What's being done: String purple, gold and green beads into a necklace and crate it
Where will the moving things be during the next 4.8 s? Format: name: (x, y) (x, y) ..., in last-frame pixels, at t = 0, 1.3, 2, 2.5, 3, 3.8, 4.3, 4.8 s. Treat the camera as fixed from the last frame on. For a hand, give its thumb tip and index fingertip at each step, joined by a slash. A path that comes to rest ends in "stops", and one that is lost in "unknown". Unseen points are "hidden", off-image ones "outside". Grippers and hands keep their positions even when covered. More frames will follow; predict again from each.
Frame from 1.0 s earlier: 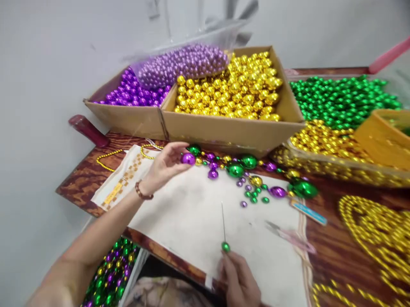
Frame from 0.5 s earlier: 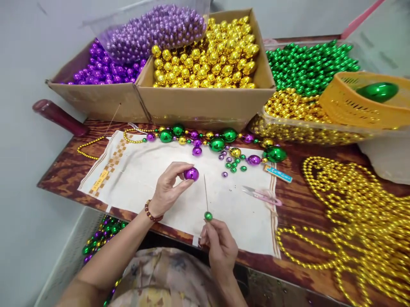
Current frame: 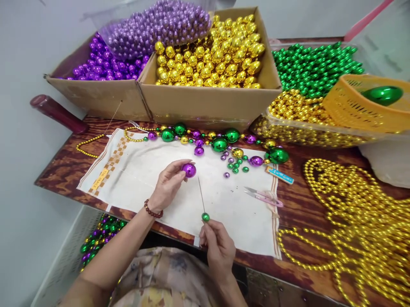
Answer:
large shiny purple bead: (189, 170) (182, 163) (191, 176) (194, 180) (189, 174) (188, 179) (179, 165) (185, 168)
needle with small green bead: (205, 215) (197, 212) (199, 208) (201, 212) (198, 206) (199, 206) (193, 200) (194, 199)
left hand: (187, 172)/(189, 162) (178, 162)/(183, 155) (187, 179)/(188, 165) (189, 186)/(191, 169) (186, 179)/(186, 164) (191, 188)/(188, 168) (185, 168)/(182, 155) (186, 172)/(188, 154)
right hand: (207, 225)/(202, 226) (200, 220)/(195, 222) (199, 215)/(194, 216) (202, 221)/(194, 222) (199, 214)/(192, 213) (200, 211)/(193, 213) (195, 209)/(188, 209) (196, 206)/(189, 207)

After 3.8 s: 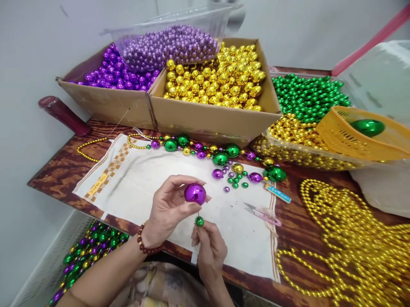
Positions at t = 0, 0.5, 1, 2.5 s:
large shiny purple bead: (195, 194) (185, 179) (191, 183) (193, 182)
needle with small green bead: (199, 220) (193, 214) stops
left hand: (198, 204)/(195, 183) (192, 183)/(188, 169) (192, 187)/(194, 169) (191, 184)/(194, 173)

